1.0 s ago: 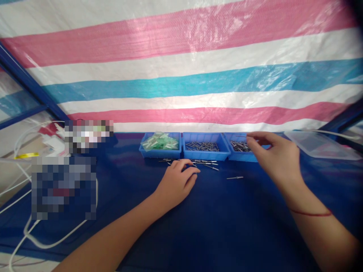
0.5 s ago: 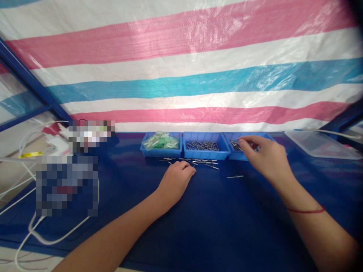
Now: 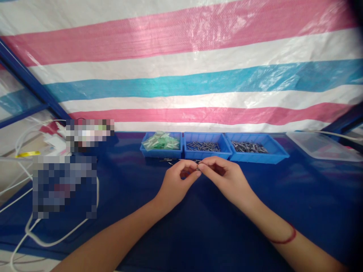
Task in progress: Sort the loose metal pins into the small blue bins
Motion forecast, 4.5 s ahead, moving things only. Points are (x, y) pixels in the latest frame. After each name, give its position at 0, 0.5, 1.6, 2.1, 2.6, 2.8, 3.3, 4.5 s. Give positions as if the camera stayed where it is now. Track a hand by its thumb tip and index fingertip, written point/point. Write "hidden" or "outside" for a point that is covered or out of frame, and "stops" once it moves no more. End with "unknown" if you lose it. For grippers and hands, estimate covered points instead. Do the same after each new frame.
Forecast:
metal pin: hidden hidden (175, 167) (177, 168) (181, 165) (193, 164) (202, 172) (215, 152)
left hand: (200, 172)/(198, 171) (199, 172)/(198, 171) (171, 166)/(171, 163) (173, 168)/(172, 168) (180, 166)/(179, 167) (192, 167)/(190, 166) (201, 178)/(204, 176) (197, 175)/(197, 163)
right hand: (200, 167)/(199, 168) (202, 168)/(199, 167) (237, 147)/(235, 146) (225, 153)/(223, 154) (212, 163)/(210, 164) (200, 174)/(196, 165) (204, 168)/(204, 171) (222, 153)/(220, 156)

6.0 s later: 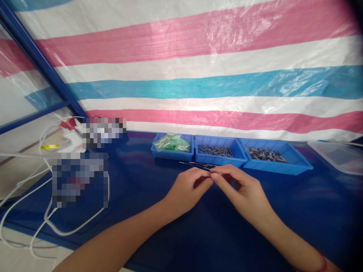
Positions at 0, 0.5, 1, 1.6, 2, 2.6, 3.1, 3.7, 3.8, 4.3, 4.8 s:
metal pin: (249, 188) (249, 188) (249, 188) hidden hidden (208, 163) (215, 169) (218, 174) (219, 173) (212, 169) (257, 140)
metal pin: (210, 173) (211, 175) (255, 143) hidden hidden hidden hidden hidden hidden hidden hidden
left hand: (214, 180)/(215, 182) (214, 180)/(212, 180) (215, 183)/(216, 180) (272, 228)/(277, 210) (242, 200)/(242, 197) (209, 168)/(208, 152) (214, 171)/(213, 166) (223, 179)/(223, 176) (222, 179)/(224, 175) (215, 173)/(210, 171) (196, 166)/(197, 169)
right hand: (214, 177)/(211, 175) (217, 176)/(213, 175) (261, 150)/(260, 155) (255, 152)/(254, 151) (252, 153)/(250, 153) (212, 178)/(210, 174) (218, 172)/(215, 173) (221, 170)/(220, 172) (220, 170)/(219, 173) (220, 173)/(217, 173) (265, 148)/(260, 153)

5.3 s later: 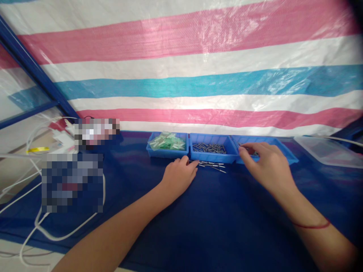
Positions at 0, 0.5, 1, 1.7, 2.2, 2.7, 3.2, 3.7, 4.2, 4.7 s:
metal pin: hidden (201, 171) (205, 169) (205, 166) (210, 166) hidden hidden hidden hidden hidden
left hand: (196, 169)/(197, 164) (199, 171)/(195, 170) (204, 170)/(203, 162) (203, 164)/(204, 166) (203, 167)/(204, 167) (175, 161)/(174, 161) (180, 166)/(177, 164) (187, 169)/(190, 161) (189, 170)/(189, 169) (205, 169)/(201, 170)
right hand: (241, 150)/(241, 148) (212, 170)/(211, 170) (207, 172)/(204, 176) (207, 171)/(206, 173) (215, 169)/(216, 171) (249, 143)/(254, 138) (213, 170)/(209, 163) (206, 173)/(201, 168) (203, 175)/(199, 170) (208, 168)/(206, 168)

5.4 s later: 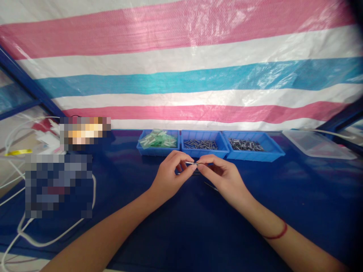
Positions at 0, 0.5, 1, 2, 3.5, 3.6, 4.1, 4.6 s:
metal pin: (192, 163) (224, 136) hidden hidden hidden hidden hidden hidden
metal pin: hidden (187, 174) (187, 175) (195, 165) hidden hidden hidden hidden
left hand: (194, 166)/(193, 163) (186, 163)/(189, 155) (181, 173)/(179, 175) (196, 169)/(196, 169) (194, 166)/(196, 164) (194, 166)/(194, 159) (194, 165)/(191, 156) (197, 169)/(193, 157)
right hand: (199, 166)/(196, 166) (231, 142)/(224, 146) (233, 144)/(231, 140) (203, 166)/(201, 165) (199, 169)/(194, 169) (198, 170)/(192, 169) (197, 170)/(193, 169) (202, 166)/(203, 168)

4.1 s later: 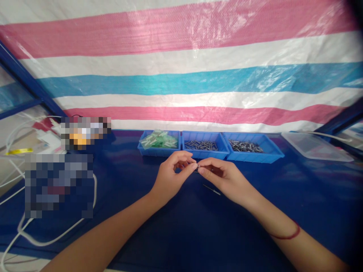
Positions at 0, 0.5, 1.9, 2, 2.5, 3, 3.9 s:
left hand: (195, 166)/(192, 156) (198, 169)/(194, 157) (197, 169)/(196, 157) (199, 171)/(197, 158) (200, 170)/(197, 170) (198, 166)/(193, 162) (194, 163)/(194, 162)
right hand: (198, 170)/(194, 169) (203, 166)/(204, 169) (200, 168)/(198, 167) (199, 168)/(199, 168) (202, 166)/(201, 167) (201, 163)/(200, 164) (198, 167)/(197, 170)

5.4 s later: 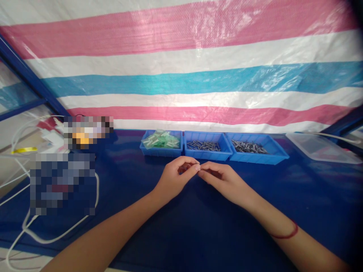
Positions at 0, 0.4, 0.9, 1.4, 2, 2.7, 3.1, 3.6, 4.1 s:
metal pin: hidden hidden hidden hidden (197, 172) hidden hidden (204, 166) (211, 158)
left hand: (199, 167)/(199, 167) (197, 167)/(198, 165) (203, 174)/(204, 173) (197, 173)/(200, 169) (195, 172)/(197, 170) (198, 166)/(193, 158) (201, 169)/(195, 155) (198, 167)/(194, 155) (201, 169)/(201, 169)
right hand: (199, 175)/(194, 175) (201, 171)/(201, 172) (210, 162)/(212, 170) (247, 142)/(252, 135) (208, 165)/(206, 165) (200, 171)/(197, 175) (199, 174)/(196, 175) (204, 168)/(203, 168) (218, 155)/(217, 158)

